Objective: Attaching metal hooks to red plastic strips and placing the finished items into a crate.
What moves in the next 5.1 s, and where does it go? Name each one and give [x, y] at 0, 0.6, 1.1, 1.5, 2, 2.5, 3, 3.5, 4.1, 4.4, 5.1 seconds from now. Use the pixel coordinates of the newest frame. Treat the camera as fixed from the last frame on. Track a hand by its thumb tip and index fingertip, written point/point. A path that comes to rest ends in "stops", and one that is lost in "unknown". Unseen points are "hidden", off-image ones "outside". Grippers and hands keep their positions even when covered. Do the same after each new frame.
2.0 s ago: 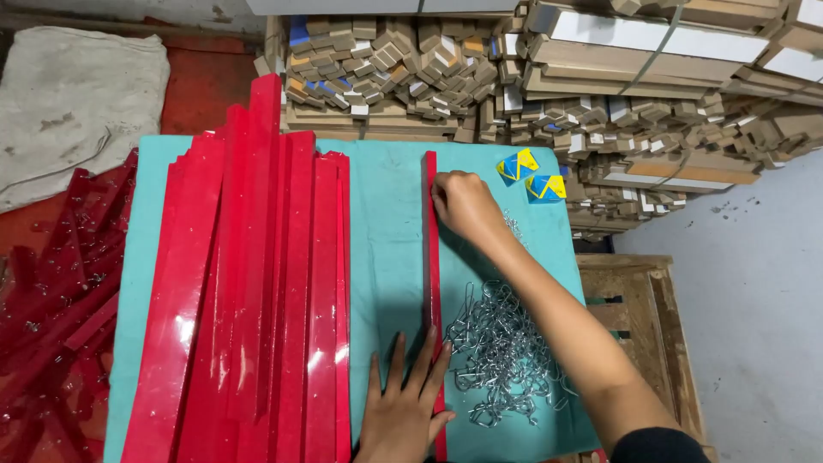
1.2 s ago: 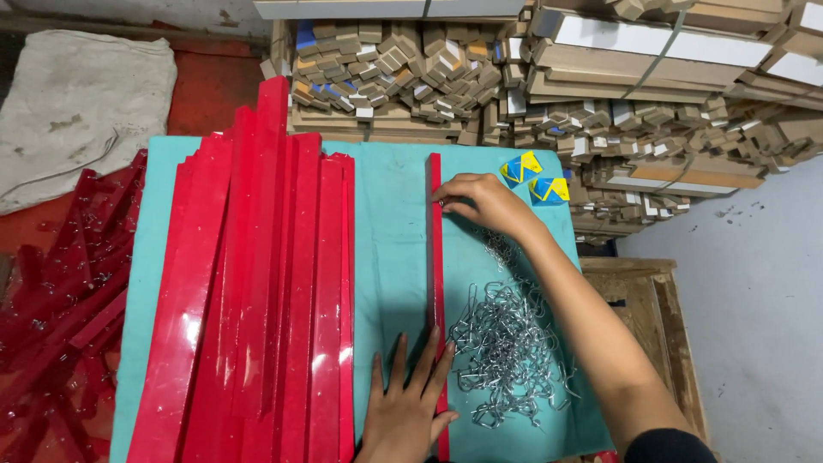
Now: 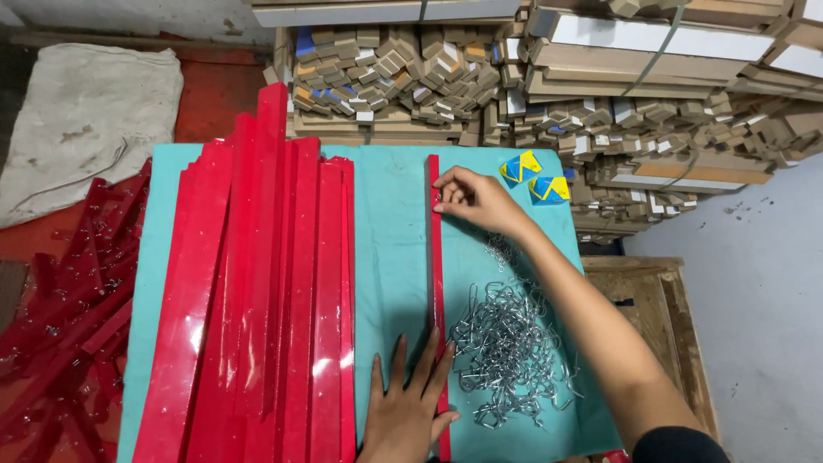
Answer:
red plastic strip: [437, 306] [438, 302] [436, 304] [436, 306] [436, 305] [436, 305] [435, 306] [437, 306] [441, 289] stops
small screw eye: hidden hidden hidden hidden hidden hidden hidden hidden [476, 237] [459, 323] [445, 382]
left hand: [462, 419]/[452, 346] [460, 417]/[453, 347] [460, 418]/[450, 350] [459, 420]/[450, 352] [461, 418]/[450, 350] [459, 417]/[451, 351] [459, 418]/[450, 352] [458, 416]/[449, 352] [457, 406]/[433, 342] [462, 411]/[433, 354] [459, 421]/[431, 358]
right hand: [436, 212]/[438, 191] [436, 198]/[448, 204] [436, 200]/[448, 206] [437, 204]/[444, 201] [441, 205]/[436, 201] [436, 200]/[444, 199] [450, 198]/[442, 191] [431, 196]/[448, 206] [483, 235]/[480, 238] [461, 324]/[457, 318] [445, 385]/[449, 386]

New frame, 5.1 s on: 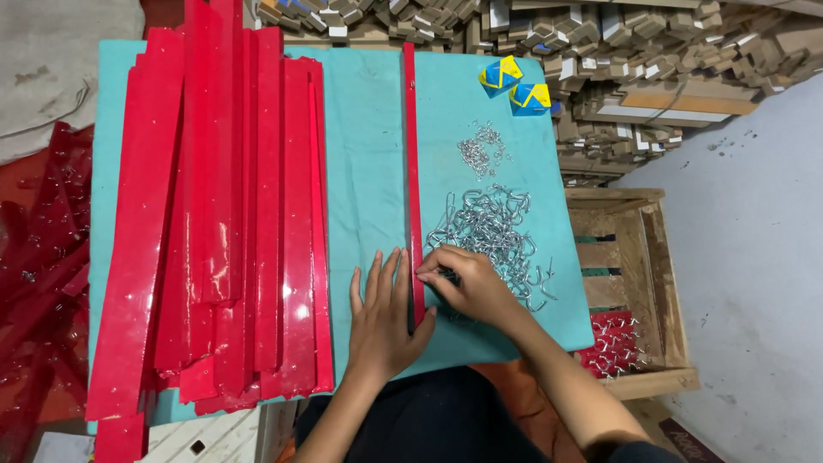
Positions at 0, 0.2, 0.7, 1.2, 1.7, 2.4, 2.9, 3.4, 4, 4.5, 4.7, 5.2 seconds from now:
right hand: [418, 276]/[422, 276] [421, 271]/[425, 271] [423, 274]/[426, 272] [423, 275]/[424, 273] [415, 277]/[418, 283] [416, 279]/[420, 278] [416, 284]/[418, 277] [416, 277]/[433, 289] [424, 277]/[421, 273] [417, 277]/[414, 273] [417, 275]/[435, 287] [417, 278]/[425, 278]

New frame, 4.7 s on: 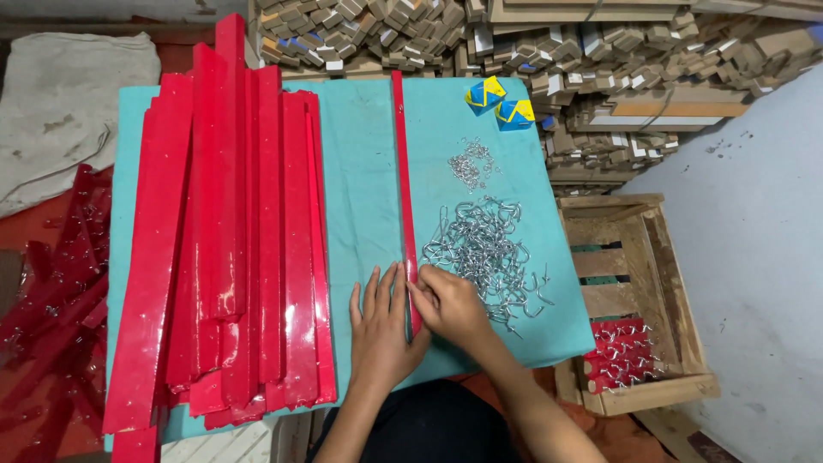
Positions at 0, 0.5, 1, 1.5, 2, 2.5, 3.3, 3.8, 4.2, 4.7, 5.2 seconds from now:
red plastic strip: [405, 201] [404, 202] [406, 201] [404, 201] [406, 203] [407, 204] [392, 209] stops
metal double hook: hidden hidden hidden hidden hidden hidden hidden [495, 233] [457, 280] [420, 315] [414, 316]
small screw eye: [410, 283] [412, 287] [411, 285] [410, 286] [412, 285] [410, 283] [379, 292] stops
left hand: [426, 325]/[403, 267] [427, 320]/[401, 268] [426, 319]/[402, 269] [425, 323]/[403, 270] [427, 320]/[404, 270] [429, 325]/[403, 271] [403, 313]/[378, 271] [408, 317]/[391, 275] [376, 309]/[372, 279] [380, 314]/[383, 283] [381, 311]/[383, 284]
right hand: [412, 286]/[429, 297] [411, 288]/[419, 288] [421, 290]/[412, 285] [411, 287]/[422, 291] [419, 290]/[412, 286] [408, 289]/[422, 292] [467, 234]/[468, 225] [490, 238]/[488, 233] [457, 288]/[452, 280] [414, 320]/[409, 312] [409, 322]/[405, 316]

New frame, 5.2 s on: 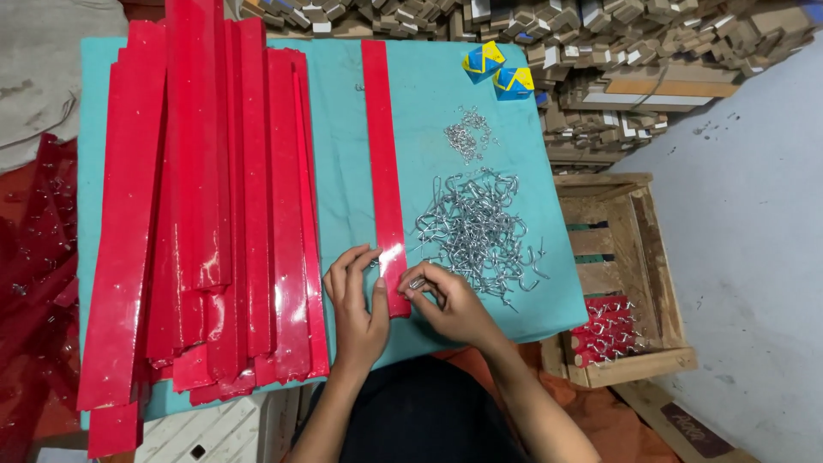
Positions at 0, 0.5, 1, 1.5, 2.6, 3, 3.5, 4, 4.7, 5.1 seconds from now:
metal double hook: hidden hidden hidden hidden [486, 234] [491, 200] [441, 211] [405, 211] [410, 214] [406, 229]
metal double hook: hidden hidden hidden hidden hidden hidden [426, 220] [392, 222] [372, 248] [362, 252]
left hand: [379, 281]/[381, 253] [404, 283]/[390, 246] [409, 281]/[382, 235] [408, 282]/[376, 235] [401, 284]/[376, 236] [390, 270]/[380, 236] [434, 229]/[435, 205] [397, 228]/[396, 216] [336, 266]/[360, 261] [330, 270]/[345, 267]
right hand: [407, 292]/[403, 286] [407, 294]/[396, 294] [410, 295]/[401, 296] [410, 292]/[413, 298] [491, 236]/[488, 233] [500, 193]/[492, 202] [448, 194]/[449, 212] [409, 229]/[409, 220] [410, 225]/[411, 216] [419, 223]/[402, 224]

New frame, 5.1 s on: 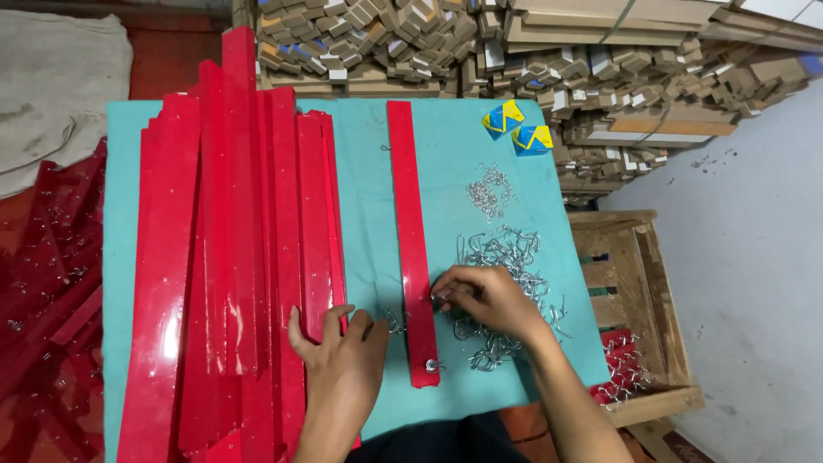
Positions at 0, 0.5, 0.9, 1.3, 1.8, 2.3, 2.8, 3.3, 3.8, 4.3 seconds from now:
metal double hook: [438, 298] [442, 294] [441, 292] [438, 293] [436, 295] [422, 301] [418, 298] [419, 310] [415, 306] [424, 302]
metal double hook: [393, 322] [393, 322] [393, 322] [393, 322] [393, 322] [393, 322] [394, 325] [406, 319] [402, 311] [394, 303]
left hand: [363, 341]/[378, 338] [370, 337]/[377, 338] [374, 340]/[380, 336] [373, 339]/[379, 336] [376, 335]/[380, 335] [375, 335]/[381, 334] [390, 336]/[389, 330] [413, 330]/[415, 313] [409, 318]/[413, 310] [399, 315]/[404, 305]
right hand: [451, 292]/[435, 294] [452, 291]/[439, 289] [452, 290]/[435, 286] [449, 289]/[435, 285] [438, 292]/[429, 290] [433, 301]/[422, 302] [424, 299]/[418, 302] [425, 316]/[414, 302] [423, 313]/[420, 300] [431, 301]/[414, 299]

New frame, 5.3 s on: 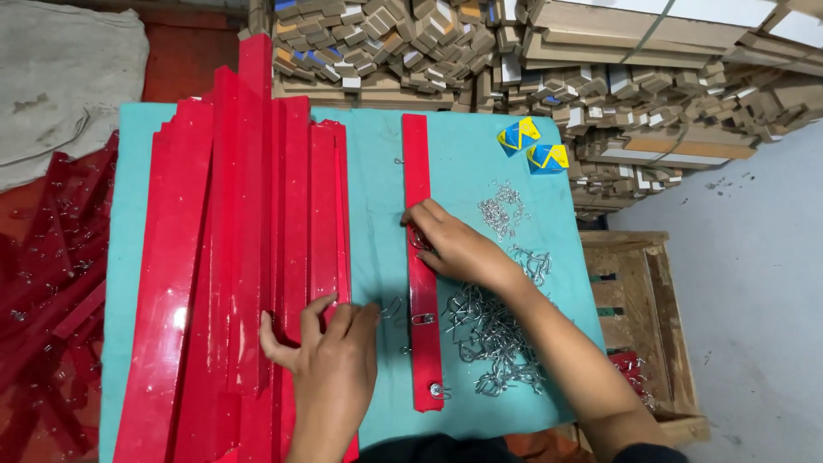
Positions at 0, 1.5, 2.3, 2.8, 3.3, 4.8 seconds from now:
red plastic strip: [420, 257] [420, 257] [420, 257] [420, 257] [420, 257] [418, 288]
metal double hook: [419, 239] [443, 229] [440, 233] [429, 242] [425, 246] [421, 272]
left hand: [367, 326]/[378, 314] [362, 326]/[375, 313] [357, 329]/[372, 313] [357, 330]/[373, 311] [364, 323]/[372, 311] [398, 342]/[404, 326]
right hand: [426, 252]/[404, 225] [439, 235]/[446, 240] [438, 237]/[442, 243] [428, 246]/[435, 252] [422, 249]/[434, 258] [436, 202]/[435, 203]

